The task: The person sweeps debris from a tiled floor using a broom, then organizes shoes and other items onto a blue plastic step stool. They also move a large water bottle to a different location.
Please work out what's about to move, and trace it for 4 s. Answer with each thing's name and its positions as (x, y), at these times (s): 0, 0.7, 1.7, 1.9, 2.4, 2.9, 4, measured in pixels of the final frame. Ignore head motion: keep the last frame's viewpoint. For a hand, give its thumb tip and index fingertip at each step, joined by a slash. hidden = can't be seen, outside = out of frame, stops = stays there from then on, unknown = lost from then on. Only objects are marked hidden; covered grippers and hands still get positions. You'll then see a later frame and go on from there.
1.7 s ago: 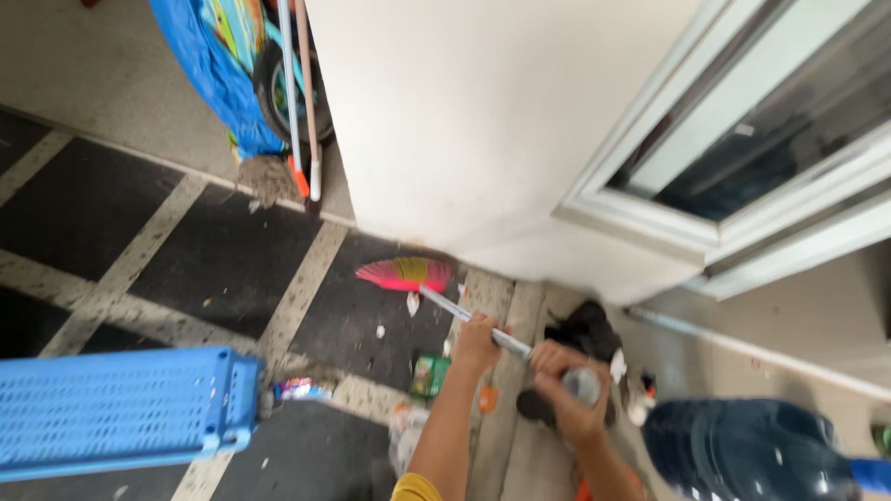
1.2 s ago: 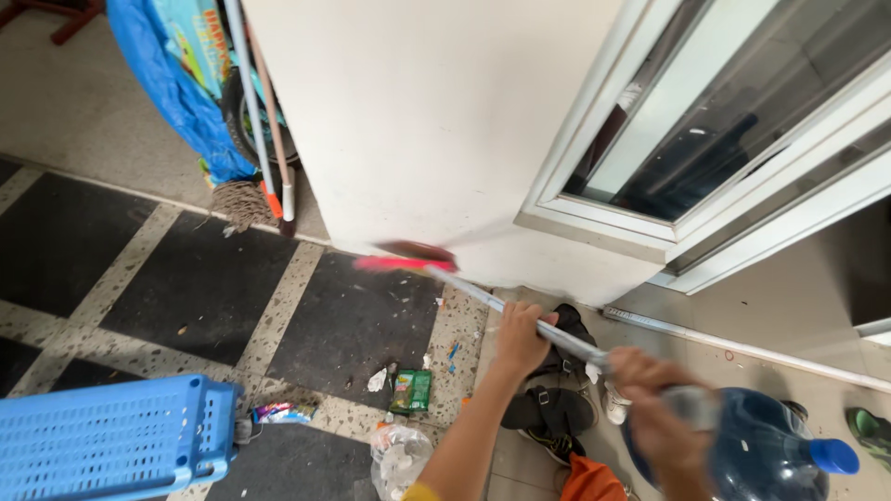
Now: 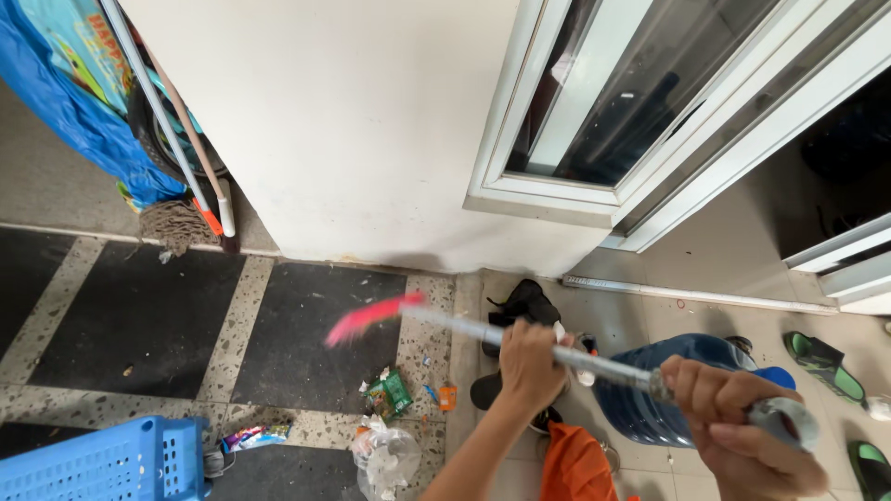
pink and yellow broom: (473, 328) (486, 317) (485, 310) (466, 397) (471, 304) (370, 421) (305, 310)
left hand: (565, 344)/(552, 353) (556, 336)/(551, 339) (542, 323)/(530, 330) (546, 383)/(537, 389) (541, 318)/(528, 326) (469, 374)/(459, 394) (401, 300)/(404, 298)
right hand: (711, 421)/(724, 433) (666, 347)/(664, 364) (610, 341)/(607, 365) (655, 337)/(657, 367) (609, 351)/(593, 370) (598, 320)/(585, 351) (455, 293)/(458, 311)

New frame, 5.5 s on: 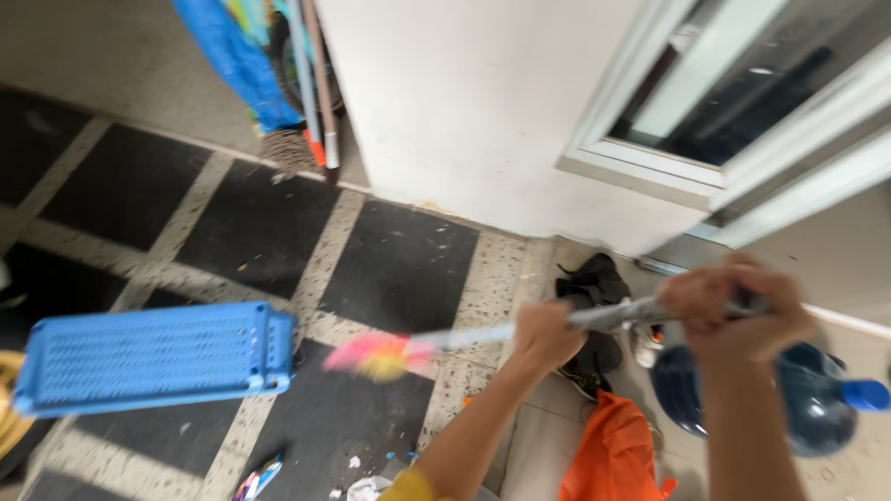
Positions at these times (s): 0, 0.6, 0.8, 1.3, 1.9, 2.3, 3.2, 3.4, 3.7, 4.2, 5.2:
pink and yellow broom: (480, 335) (368, 408) (295, 412) (209, 425) (221, 390) (292, 304) (306, 312) (326, 303) (361, 300) (338, 300) (419, 326)
blue plastic shoe rack: (153, 358) (153, 358) (153, 358) (153, 358) (153, 358) (198, 354) (311, 289) (378, 278) (434, 263) (450, 256) (448, 256)
left hand: (578, 327)/(566, 326) (451, 354)/(450, 360) (381, 343)/(376, 341) (262, 354)/(252, 351) (253, 340)/(247, 340) (279, 325)/(276, 326) (290, 329)/(287, 334) (311, 315)/(309, 321) (356, 302)/(348, 304) (382, 293)/(378, 296) (401, 324)/(399, 323)
right hand: (751, 277)/(735, 309) (495, 290)/(498, 314) (406, 255)/(414, 279) (248, 252)/(237, 265) (298, 314)/(298, 313) (301, 334)/(307, 333) (391, 273)/(399, 264) (460, 262)/(468, 259) (514, 262)/(521, 259) (533, 262)/(541, 261) (515, 303)/(547, 302)

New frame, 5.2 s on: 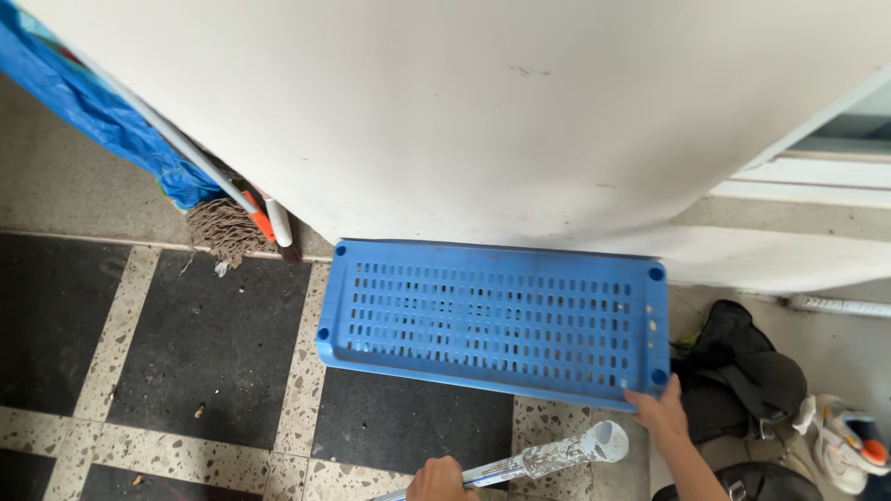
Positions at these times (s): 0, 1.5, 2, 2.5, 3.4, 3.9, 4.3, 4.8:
pink and yellow broom: (484, 475) (557, 295) (699, 289) (729, 273) (727, 280) stops
blue plastic shoe rack: (490, 320) (456, 307) stops
black buckled sandal: (752, 486) (752, 486) (752, 486) (752, 486) (710, 493) (661, 469) (578, 416) (543, 380)
black buckled sandal: (745, 390) (745, 390) (745, 390) (745, 390) (745, 390) (745, 390) (711, 382) (718, 372)
left hand: (458, 488)/(452, 480) (618, 365)/(592, 395) (597, 442)/(577, 406) (569, 431)/(567, 409) (654, 489)/(634, 481) (601, 485)/(601, 477) (521, 422)/(516, 425) (501, 401)/(498, 403)
right hand: (627, 393)/(673, 374) (463, 448)/(481, 398) (708, 355)/(724, 336) (744, 324)/(808, 295) outside (721, 476)/(720, 474) (699, 402)/(724, 410) (716, 377)/(748, 409)

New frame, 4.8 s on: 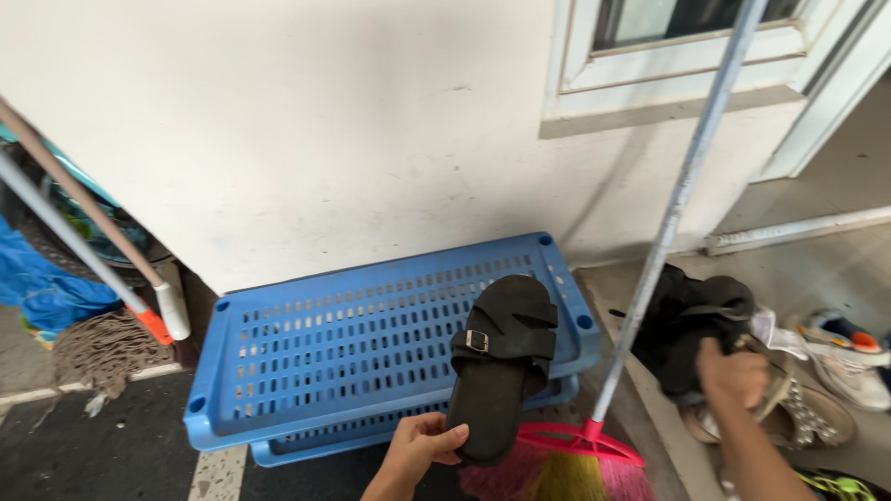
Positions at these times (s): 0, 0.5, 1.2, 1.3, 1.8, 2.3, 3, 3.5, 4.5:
black buckled sandal: (501, 365) (389, 407) outside outside (281, 432) (299, 401) (286, 404) hidden hidden
black buckled sandal: (703, 334) (741, 374) (447, 427) (433, 445) (407, 477) (360, 426) (307, 405) (302, 398) (298, 394)
left hand: (463, 425)/(463, 437) (372, 447)/(377, 450) outside outside (288, 468)/(289, 473) (303, 412)/(305, 420) (278, 416)/(274, 422) (276, 434)/(269, 439) (455, 477)/(486, 427)
right hand: (703, 338)/(757, 365) (775, 378)/(775, 379) (529, 416)/(538, 401) (515, 432)/(522, 410) (467, 462)/(482, 457) (403, 416)/(414, 414) (336, 366)/(339, 365) (321, 368)/(332, 364) (696, 429)/(741, 415)

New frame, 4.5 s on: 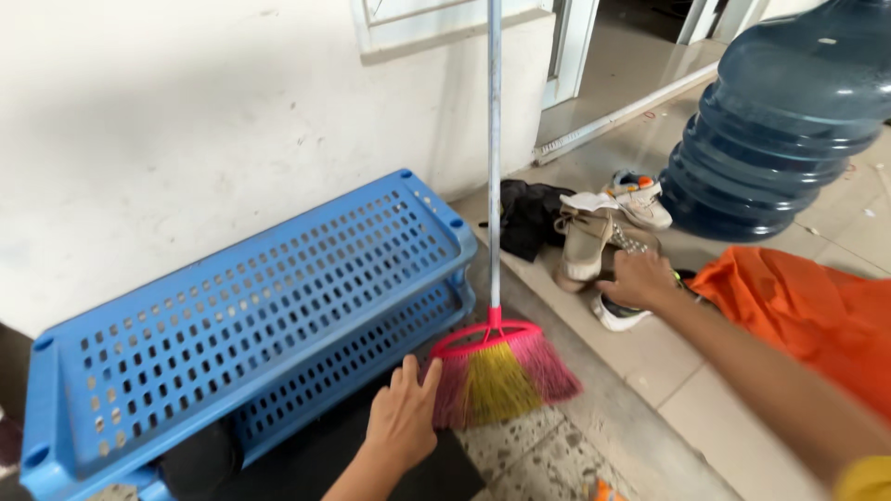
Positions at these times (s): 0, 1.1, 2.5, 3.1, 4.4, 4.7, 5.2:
beige shoe: (583, 248) (589, 271) (265, 409) (271, 396) (158, 473) (155, 488) (155, 488)
left hand: (421, 427)/(434, 362) (428, 428)/(419, 398) (241, 497)/(197, 472) outside/(185, 472) (193, 500)/outside outside (363, 409)/(359, 433)
right hand: (598, 288)/(622, 264) (676, 258)/(656, 260) (260, 444)/(297, 407) (253, 414)/(283, 374) (181, 478)/(192, 438) (198, 493)/(194, 456) (471, 354)/(473, 355)

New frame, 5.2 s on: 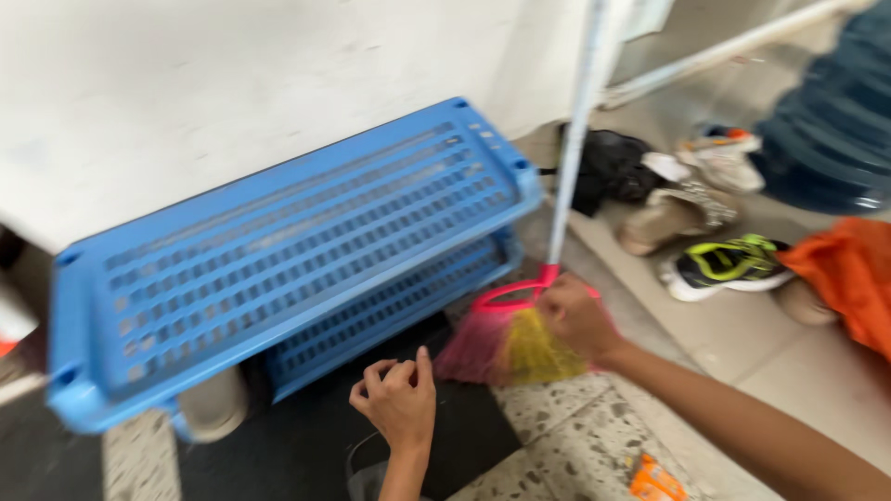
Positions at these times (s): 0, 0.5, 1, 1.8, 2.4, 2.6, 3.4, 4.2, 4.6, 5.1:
tan studded sandal: (807, 301) (807, 301) (807, 301) outside (851, 214) (700, 216) (565, 342) (383, 351) (328, 358) (328, 358)
tan studded sandal: (678, 216) (678, 216) (678, 216) (678, 216) (678, 216) (678, 216) (686, 241) (566, 301) (359, 404) (310, 390)
orange cloth: (852, 278) (852, 278) outside outside outside outside hidden hidden hidden hidden
left hand: (426, 355)/(421, 380) (511, 353)/(500, 326) (520, 353)/(509, 326) (546, 361)/(541, 335) (630, 312)/(610, 297) (662, 268)/(627, 275) (524, 409)/(528, 392) (352, 381)/(390, 378) (286, 434)/(347, 409) (329, 446)/(295, 443)
right hand: (543, 309)/(546, 311) (682, 285)/(704, 265) outside outside (855, 199)/(869, 206) (698, 215)/(695, 219) (713, 246)/(730, 246) (600, 261)/(588, 261) (369, 364)/(374, 358) (382, 338)/(391, 305)

